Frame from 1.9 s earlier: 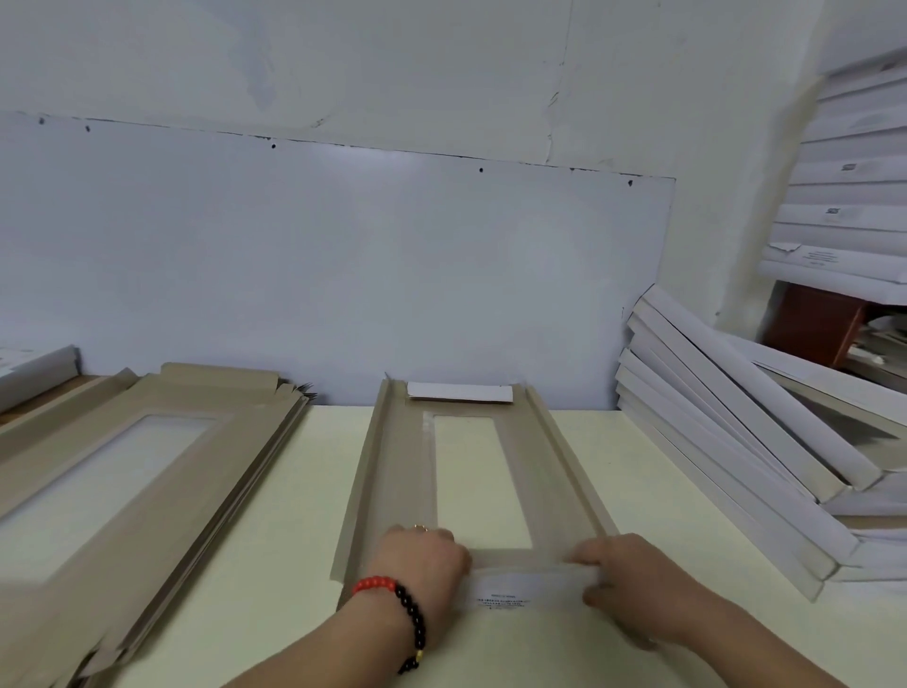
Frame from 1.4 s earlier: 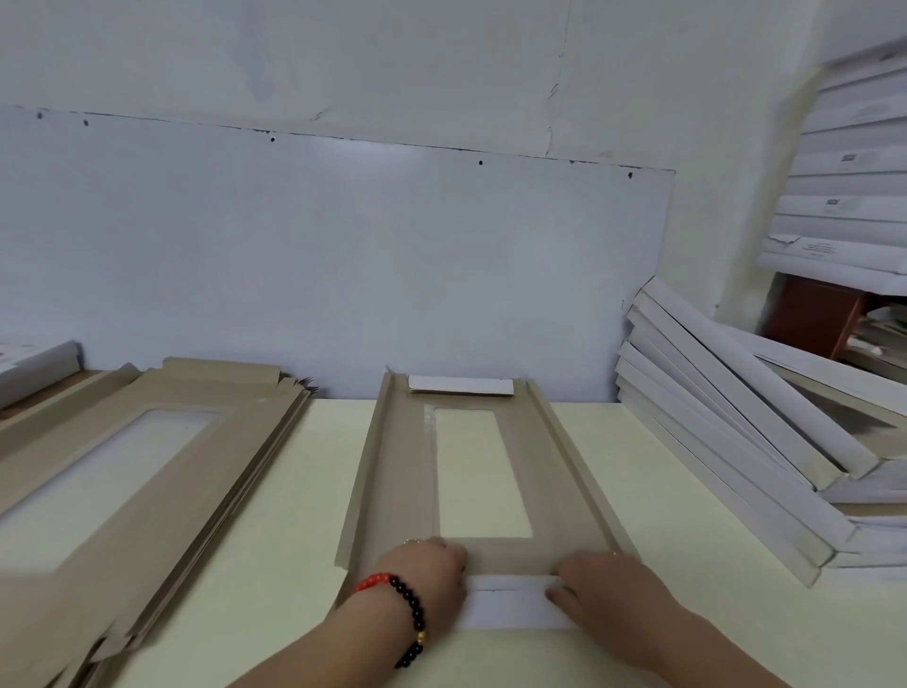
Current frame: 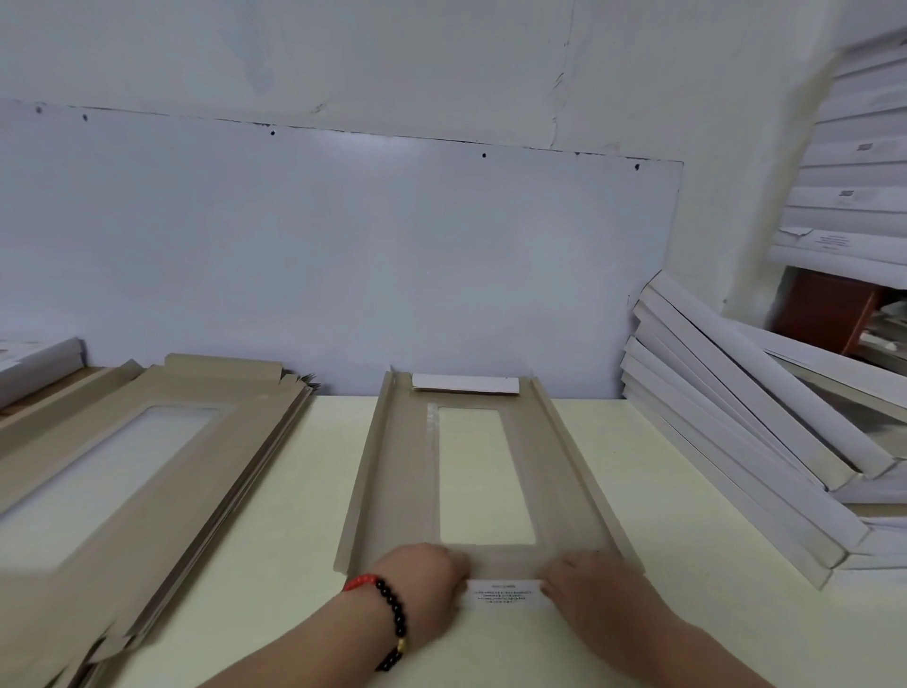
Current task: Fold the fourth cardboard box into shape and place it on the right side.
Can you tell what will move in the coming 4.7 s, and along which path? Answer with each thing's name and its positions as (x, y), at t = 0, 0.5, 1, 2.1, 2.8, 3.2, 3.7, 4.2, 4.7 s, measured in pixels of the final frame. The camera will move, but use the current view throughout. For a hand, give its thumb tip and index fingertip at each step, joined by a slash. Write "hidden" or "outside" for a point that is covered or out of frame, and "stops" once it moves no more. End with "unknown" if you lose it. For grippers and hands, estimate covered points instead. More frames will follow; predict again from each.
left hand: (458, 575)/(459, 571) (466, 581)/(461, 519) (449, 560)/(437, 512) (471, 606)/(466, 592) (383, 534)/(334, 472) (400, 546)/(389, 537) (398, 548)/(394, 563) (402, 524)/(420, 490) (399, 548)/(406, 543)
right hand: (531, 582)/(535, 576) (490, 552)/(487, 511) (553, 552)/(537, 507) outside/(555, 649) (615, 557)/(620, 513) (599, 559)/(590, 559) (600, 573)/(611, 579) (588, 541)/(583, 545) (576, 531)/(578, 535)

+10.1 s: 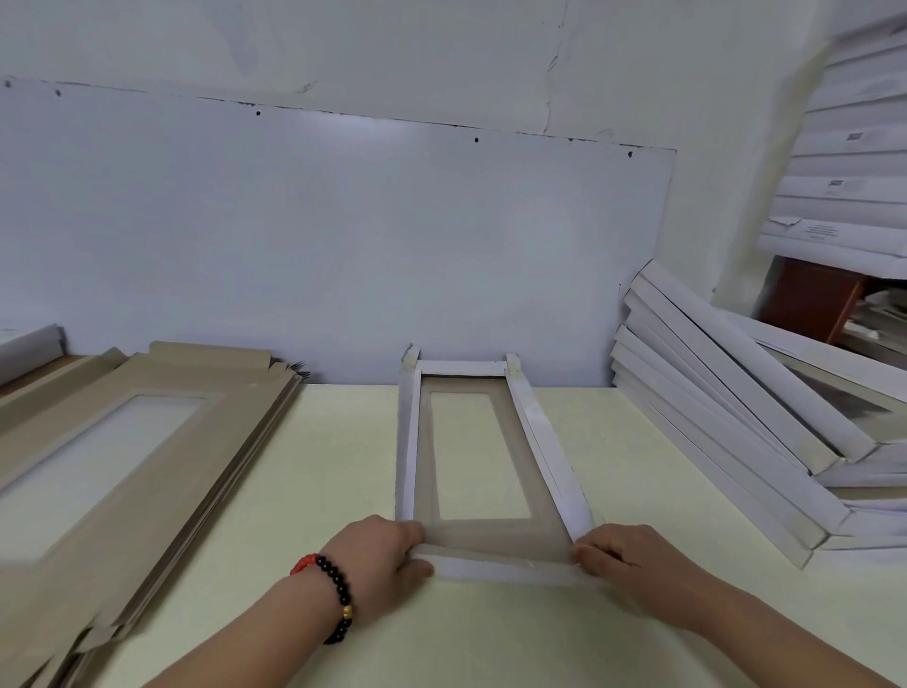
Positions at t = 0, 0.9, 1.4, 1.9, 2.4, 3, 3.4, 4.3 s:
left hand: (427, 554)/(410, 560) (416, 521)/(411, 500) (428, 543)/(419, 545) (444, 550)/(456, 545) (414, 535)/(429, 542) (434, 533)/(434, 549) (420, 544)/(431, 545) (405, 507)/(407, 484)
right hand: (576, 551)/(584, 573) (572, 538)/(576, 498) (564, 530)/(560, 538) (556, 605)/(549, 585) (568, 541)/(560, 530) (500, 549)/(499, 541) (491, 551)/(492, 539) (506, 542)/(493, 537)

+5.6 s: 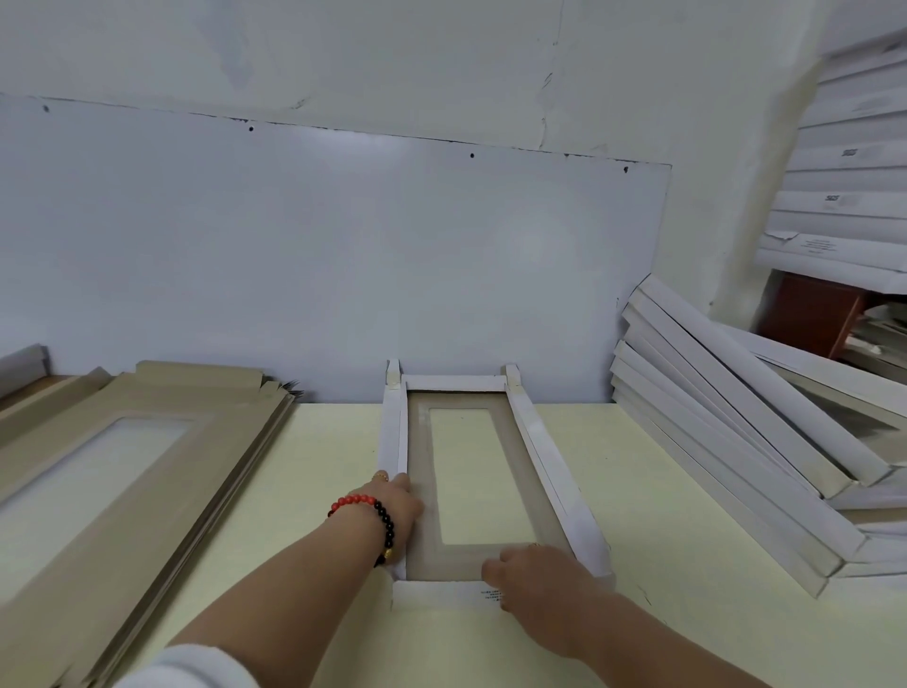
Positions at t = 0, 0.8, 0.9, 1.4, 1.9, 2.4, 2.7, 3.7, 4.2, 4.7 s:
left hand: (380, 545)/(402, 513) (395, 559)/(390, 561) (412, 569)/(400, 578) (425, 599)/(385, 594) (464, 599)/(470, 573) (468, 592)/(477, 577) (470, 590)/(479, 573) (471, 594)/(478, 577) stops
right hand: (503, 579)/(493, 569) (502, 582)/(494, 572) (503, 581)/(494, 574) (503, 580)/(494, 573) (494, 584)/(494, 584) (549, 537)/(561, 517) (566, 529)/(564, 529) (572, 512)/(573, 513) (590, 554)/(562, 552) (617, 557)/(598, 584)

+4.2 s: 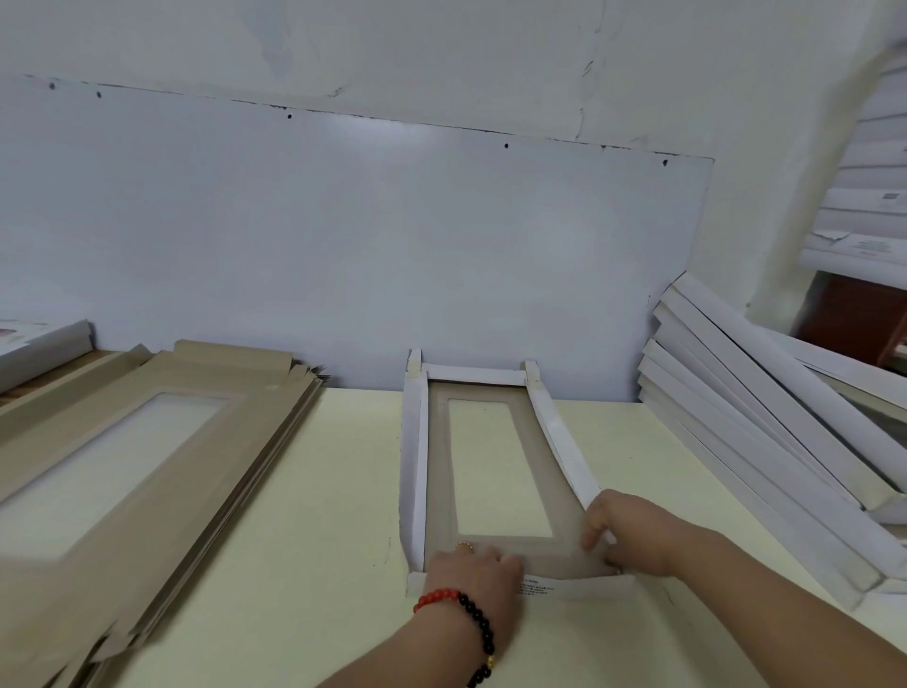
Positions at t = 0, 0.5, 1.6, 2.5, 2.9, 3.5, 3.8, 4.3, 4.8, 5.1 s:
cardboard box with clear window: (496, 470) (499, 470) (502, 471) (508, 487) (528, 496) (515, 505) (508, 505) (505, 493) (491, 480) (493, 482)
left hand: (489, 583)/(500, 567) (487, 584)/(499, 570) (491, 583)/(504, 564) outside/(480, 644) (395, 651)/(399, 613) (492, 558)/(490, 554) (494, 558)/(495, 562) (539, 582)/(538, 572) (479, 558)/(497, 559) (478, 558)/(497, 558)
right hand: (612, 552)/(584, 548) (641, 556)/(620, 581) (644, 576)/(615, 584) (538, 574)/(529, 572) (605, 545)/(616, 558) (598, 566)/(599, 574) (650, 581)/(634, 579) (588, 621)/(594, 611) (636, 574)/(586, 547) (625, 564)/(621, 570)

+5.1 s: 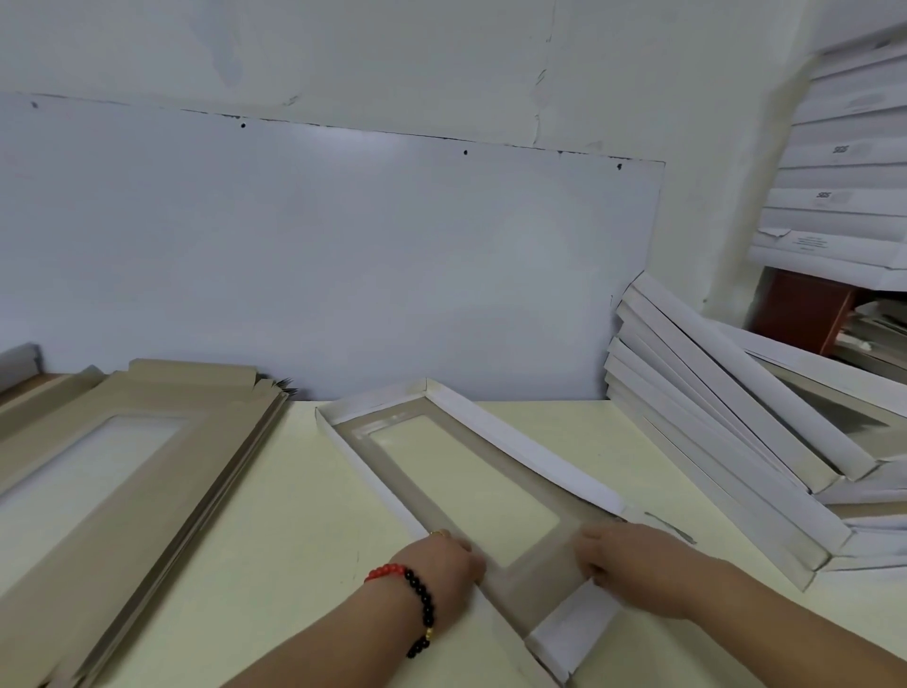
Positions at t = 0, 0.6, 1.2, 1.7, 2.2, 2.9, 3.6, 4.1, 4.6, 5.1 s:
cardboard box with clear window: (462, 488) (480, 488) (468, 477) (472, 476) (470, 475) (471, 473) (469, 474) (473, 474) stops
left hand: (448, 567)/(468, 565) (443, 565)/(456, 565) (422, 605)/(438, 598) (420, 590)/(422, 586) (443, 581)/(436, 572) (477, 631)/(438, 574) (475, 623)/(440, 583) (434, 569)/(443, 567) (407, 614)/(453, 560) (434, 636)/(450, 592)
right hand: (593, 562)/(589, 568) (615, 687)/(580, 653) outside (441, 674)/(500, 606) (627, 587)/(560, 555) (626, 565)/(614, 573) (583, 562)/(586, 574) (579, 577)/(567, 565) (634, 614)/(589, 567) (612, 589)/(602, 588)

